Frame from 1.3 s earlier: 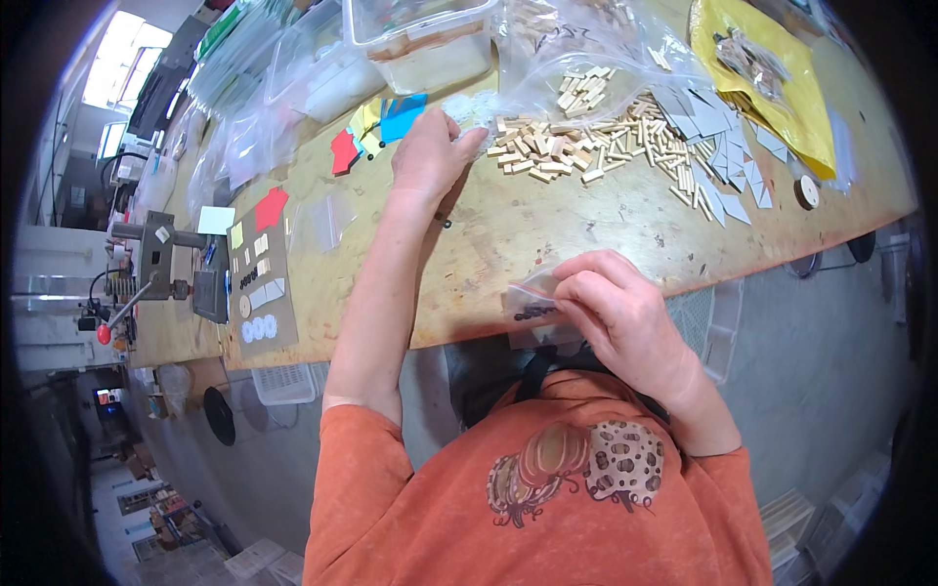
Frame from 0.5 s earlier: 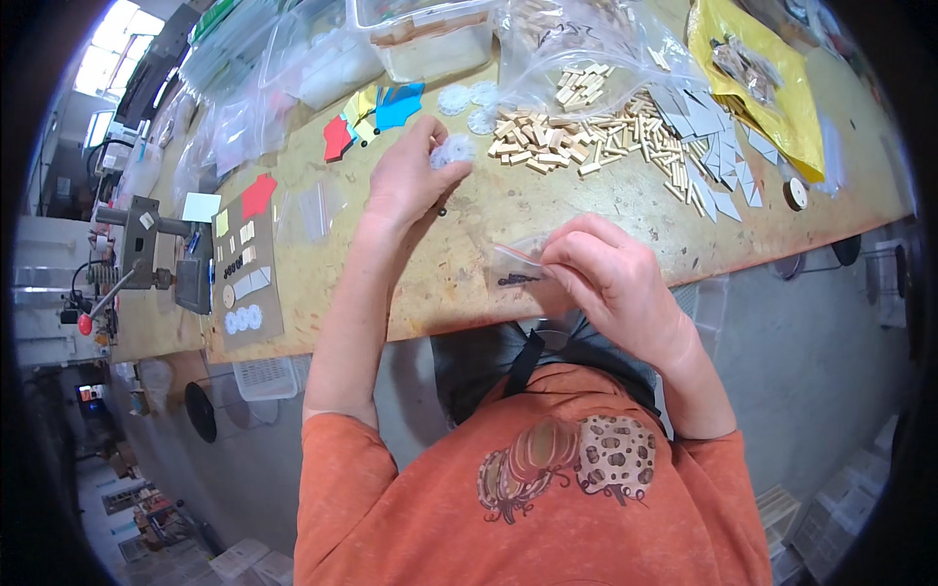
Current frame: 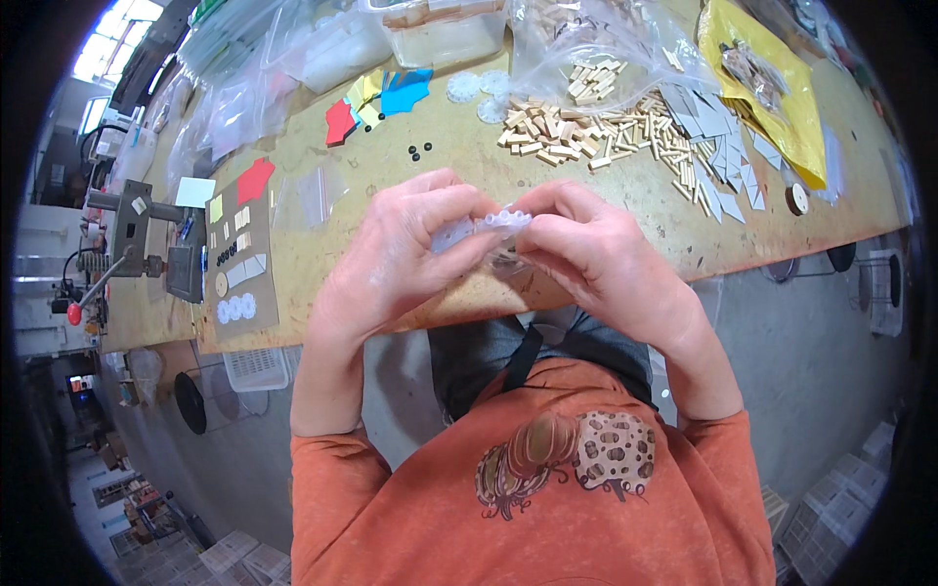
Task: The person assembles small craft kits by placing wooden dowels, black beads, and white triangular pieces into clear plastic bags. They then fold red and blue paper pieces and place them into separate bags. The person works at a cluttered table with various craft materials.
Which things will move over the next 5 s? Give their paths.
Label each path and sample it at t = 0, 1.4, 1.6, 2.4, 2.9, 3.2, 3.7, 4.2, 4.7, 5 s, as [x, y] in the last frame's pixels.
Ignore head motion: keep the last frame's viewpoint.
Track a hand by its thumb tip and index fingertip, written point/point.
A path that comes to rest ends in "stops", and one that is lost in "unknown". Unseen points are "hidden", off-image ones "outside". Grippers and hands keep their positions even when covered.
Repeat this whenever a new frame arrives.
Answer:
clear zip bag of kit parts: [509, 259] [522, 251] [513, 258] [582, 289] [565, 302] [555, 301] [546, 305] [580, 293] [616, 280] [627, 282]
white plastic gears: [484, 226] [540, 173] [520, 251] [582, 294] [568, 304] [559, 302] [546, 312] [588, 296] [621, 287] hidden
small wooden blocks: hidden hidden hidden hidden [480, 202] [489, 192] [534, 271] [572, 289] [606, 279] hidden
small wooden block: hidden hidden hidden hidden hidden hidden [543, 191] [550, 193] [633, 230] [656, 249]
left hand: [490, 238]/[484, 212] [519, 166]/[506, 142] [512, 196]/[514, 189] [506, 182]/[523, 159] [487, 218]/[482, 176] [490, 193]/[491, 172] [541, 266]/[549, 238] [538, 204]/[536, 196] [603, 238]/[613, 213] [643, 233]/[654, 219]
right hand: [527, 259]/[531, 242] [562, 249]/[565, 240] [552, 246]/[554, 239] [615, 280]/[619, 274] [600, 294]/[603, 288] [588, 293]/[592, 288] [567, 300]/[570, 292] [618, 292]/[622, 284] [646, 282]/[651, 276] [653, 284]/[658, 278]

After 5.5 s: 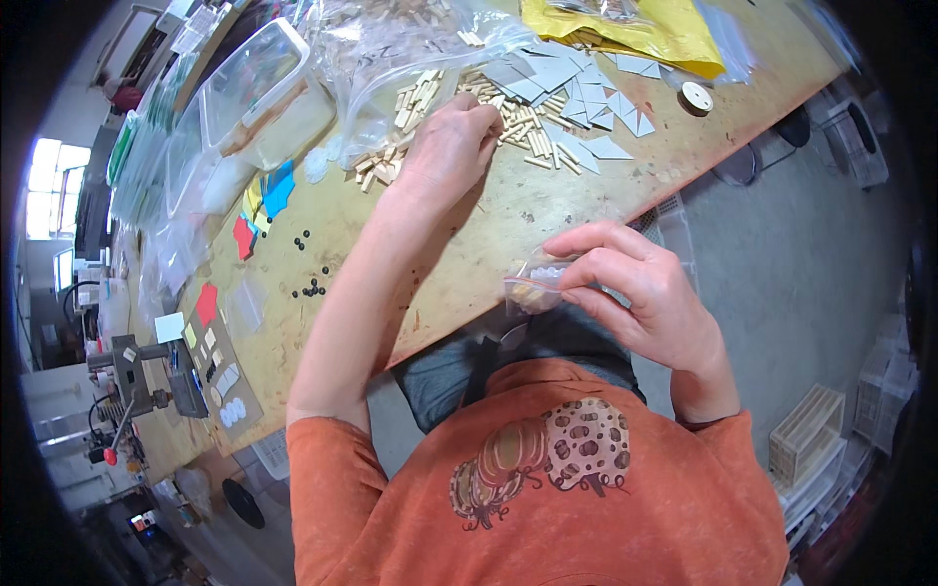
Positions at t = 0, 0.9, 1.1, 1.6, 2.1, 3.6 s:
clear zip bag of kit parts: [535, 284] [559, 269] [555, 271] [572, 274] [565, 275] [538, 288]
left hand: [491, 135]/[493, 123] [546, 204]/[537, 204] [557, 223]/[560, 208] [527, 164]/[523, 153] [516, 171]/[505, 170] [482, 188]/[477, 172]
right hand: [572, 290]/[572, 281] [591, 273]/[592, 263] [584, 280]/[588, 269] [600, 277]/[605, 272] [591, 271]/[596, 264] [563, 299]/[567, 295]

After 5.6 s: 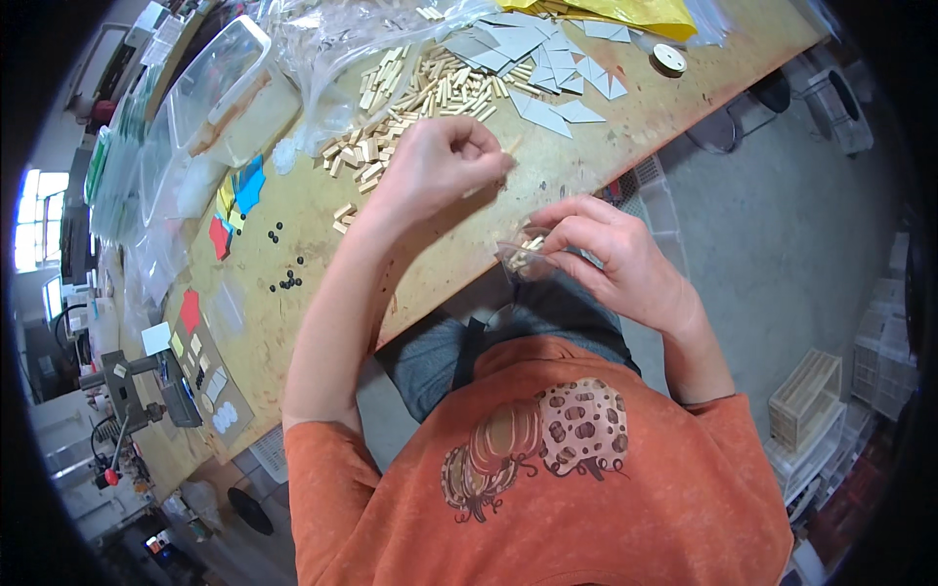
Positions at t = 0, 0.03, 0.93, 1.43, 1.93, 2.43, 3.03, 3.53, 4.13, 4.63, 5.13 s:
clear zip bag of kit parts: [526, 253] [525, 253] [529, 247] [523, 252] [517, 251] [524, 254] [447, 254] [422, 246] [416, 238] [404, 245] [419, 242]
wooden dowel: hidden hidden [486, 120] [529, 203] hidden hidden hidden hidden hidden hidden hidden
grey diamond-shaped pieces: [539, 113] [539, 113] [539, 113] [539, 113] [539, 113] [539, 113] [545, 104] [533, 110] [453, 103] [414, 168] [415, 176]
left hand: [499, 162]/[485, 161] [506, 175]/[493, 175] [481, 128]/[461, 126] [509, 210]/[501, 204] [489, 108]/[478, 103] [517, 243]/[514, 227] [423, 247]/[416, 244] [410, 249]/[401, 247] [415, 244]/[403, 242] [403, 228]/[392, 221] [406, 227]/[396, 225]
right hand: [554, 254]/[557, 249] [554, 254]/[557, 249] [559, 250]/[565, 246] [553, 251]/[556, 243] [551, 254]/[554, 246] [549, 259]/[552, 251] [550, 124]/[566, 104] [543, 113]/[549, 104] [466, 110]/[462, 103] [437, 174]/[436, 171] [441, 180]/[443, 187]

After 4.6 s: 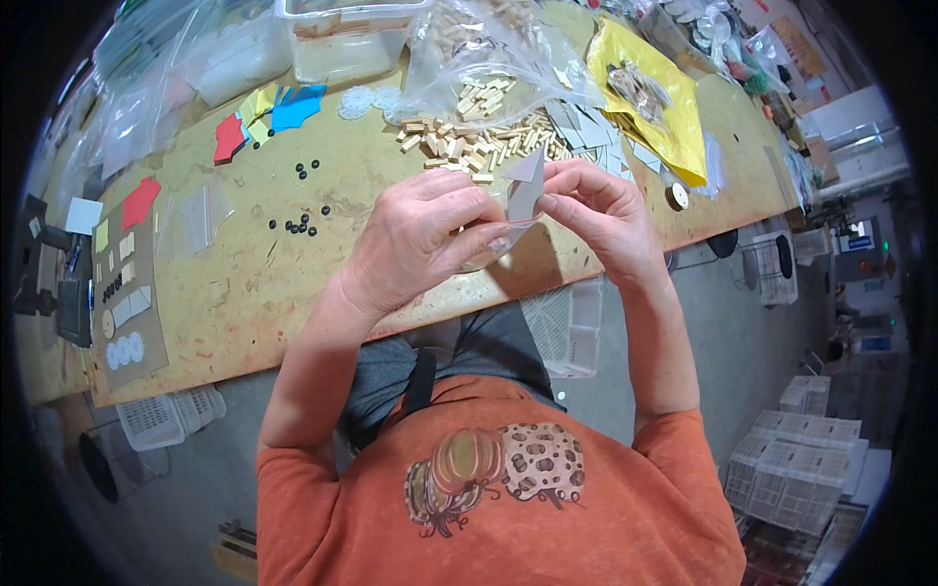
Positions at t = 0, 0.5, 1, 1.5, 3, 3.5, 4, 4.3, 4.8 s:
clear zip bag of kit parts: [491, 245] [496, 248] [496, 249] [493, 251] [502, 250] [502, 247] [493, 250] [499, 231] [491, 217]
grey diamond-shaped pieces: [525, 188] [518, 194] [519, 199] [513, 206] [510, 237] [509, 237] hidden hidden hidden
small grey triangle piece: hidden hidden hidden hidden [587, 211] [586, 207] [512, 206] hidden hidden
left hand: [495, 229]/[494, 219] [495, 230]/[491, 224] [491, 234]/[488, 226] [490, 236]/[488, 224] [486, 242]/[478, 237] [490, 240]/[482, 232] [493, 232]/[483, 223] [483, 226]/[472, 217] [465, 210]/[464, 204]
right hand: [544, 202]/[539, 200] [539, 208]/[532, 214] [539, 210]/[526, 208] [531, 217]/[518, 214] [600, 224]/[607, 214] [596, 214]/[599, 207] [525, 210]/[519, 210] [573, 194]/[566, 189] [666, 197]/[678, 198]

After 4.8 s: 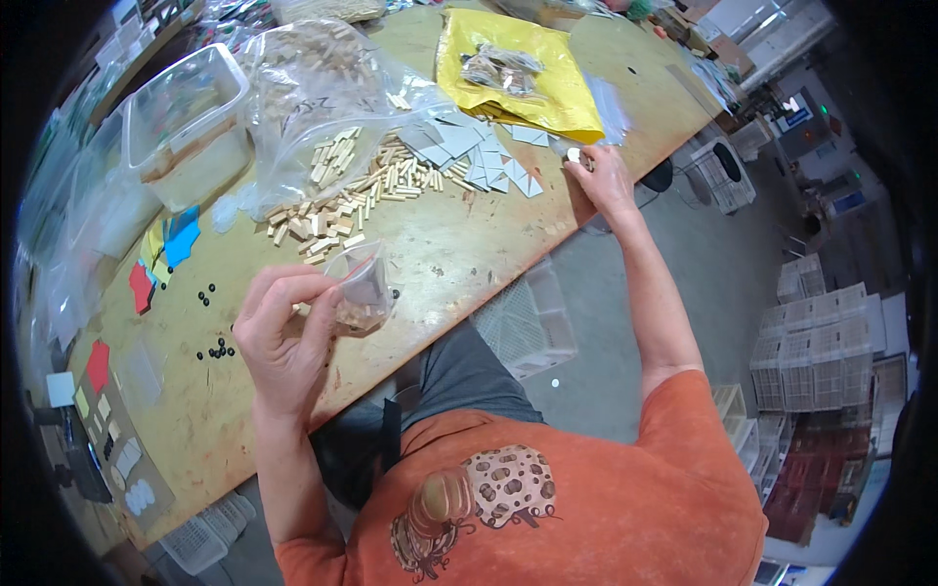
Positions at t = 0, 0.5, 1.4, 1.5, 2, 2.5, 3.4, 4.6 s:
clear zip bag of kit parts: [359, 289] [357, 289] [359, 305] [361, 295] [361, 267] [346, 270] [364, 298] [520, 67]
round wooden disc: [577, 155] [531, 141] [342, 274] [341, 273] hidden hidden hidden hidden
left hand: [333, 293]/[328, 290] [344, 284]/[338, 278] [358, 284]/[347, 282] [357, 284]/[344, 277] [410, 297]/[297, 209] [406, 287]/[300, 212] [378, 294]/[360, 243] [351, 285]/[360, 276]
right hand: [569, 164]/[584, 159] [547, 135]/[543, 129] [377, 272]/[376, 264] [378, 271]/[374, 261] [383, 250]/[386, 243] [354, 273]/[356, 265] [375, 259]/[380, 247] [531, 57]/[527, 50]

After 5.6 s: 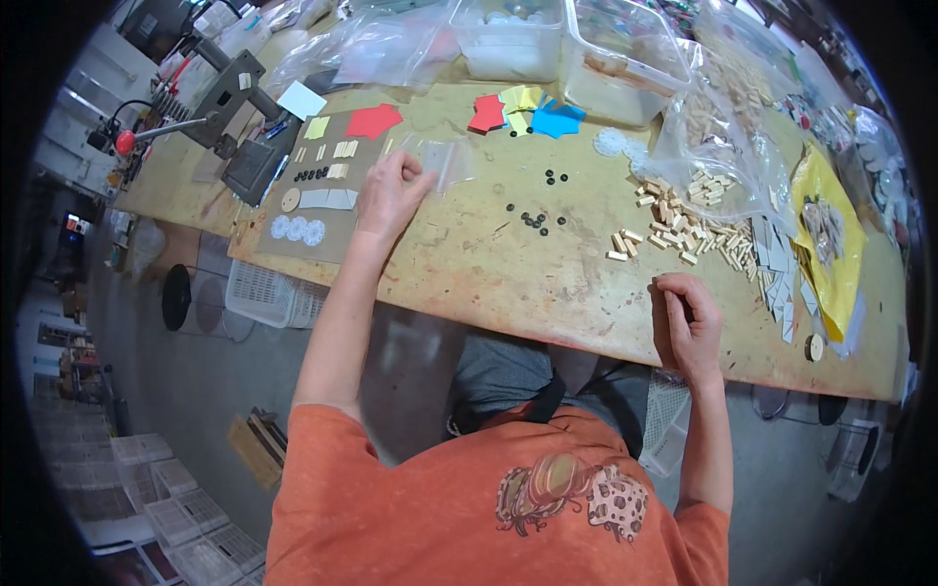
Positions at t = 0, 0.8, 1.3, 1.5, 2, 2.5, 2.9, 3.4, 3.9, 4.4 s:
empty clear zip bag: [432, 163] [586, 335] [592, 336] [605, 326] [613, 329] [601, 342] [602, 343] [566, 372] [581, 341] [582, 342]
left hand: [425, 171]/[410, 167] [557, 317]/[550, 317] [570, 320]/[564, 320] [549, 280]/[555, 274] [601, 346]/[610, 326] [587, 321]/[587, 316] [589, 364]/[574, 355] [543, 376]/[543, 369] [509, 137]/[515, 125] [531, 138]/[533, 128]
right hand: [668, 294]/[663, 287] [592, 333]/[578, 326] [594, 337]/[583, 338] [612, 326]/[603, 331] [609, 326]/[605, 338] [607, 338]/[608, 354] [628, 327]/[626, 341] [591, 375]/[589, 365] [607, 336]/[607, 330] [609, 332]/[609, 328]

